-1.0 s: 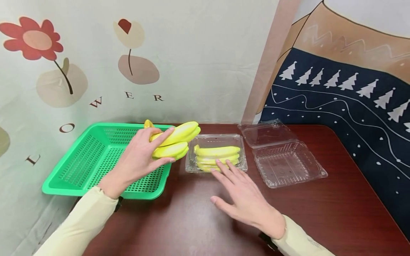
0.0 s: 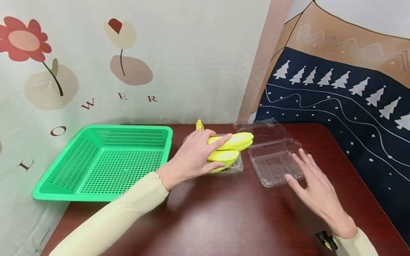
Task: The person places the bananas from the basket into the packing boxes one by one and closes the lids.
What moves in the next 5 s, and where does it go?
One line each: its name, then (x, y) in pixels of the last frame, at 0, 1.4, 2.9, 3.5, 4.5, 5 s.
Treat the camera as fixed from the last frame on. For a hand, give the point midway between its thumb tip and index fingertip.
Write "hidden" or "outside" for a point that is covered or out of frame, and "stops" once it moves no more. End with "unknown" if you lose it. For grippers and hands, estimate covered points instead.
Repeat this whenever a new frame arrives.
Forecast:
bunch of yellow bananas: (225, 147) (280, 155) (283, 164) (280, 164) (282, 173) (286, 177)
clear plastic clamshell box: (275, 154) (275, 154) (275, 154) (275, 154) (278, 157) (284, 160)
left hand: (222, 152) (283, 161) (294, 170) (290, 168) (274, 166) (267, 157)
right hand: (284, 165) (306, 161) (308, 171) (308, 172) (309, 175) (317, 170)

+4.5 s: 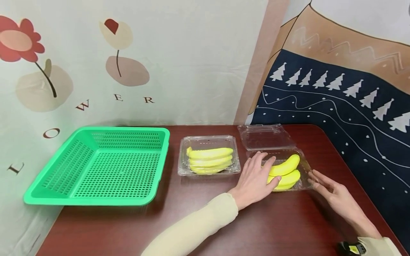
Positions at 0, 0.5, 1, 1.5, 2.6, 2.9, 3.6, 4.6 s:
clear plastic clamshell box: (275, 159) (281, 161) (281, 161) (281, 161) (283, 157) (285, 157) (288, 162) (289, 168)
left hand: (271, 168) (265, 159) (258, 153) (254, 153) (255, 145) (256, 143) (258, 145) (256, 156)
right hand: (306, 176) (314, 171) (303, 150) (293, 145) (306, 136) (310, 134) (316, 138) (323, 153)

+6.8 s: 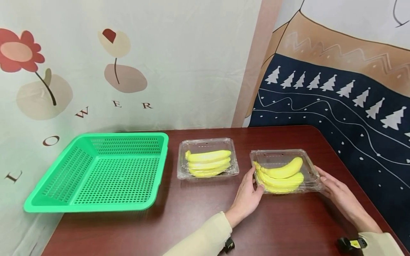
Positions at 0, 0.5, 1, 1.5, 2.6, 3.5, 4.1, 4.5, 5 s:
right hand: (312, 173) (311, 175) (312, 176) (311, 176) (310, 174) (309, 175) (309, 173) (311, 172) (319, 168)

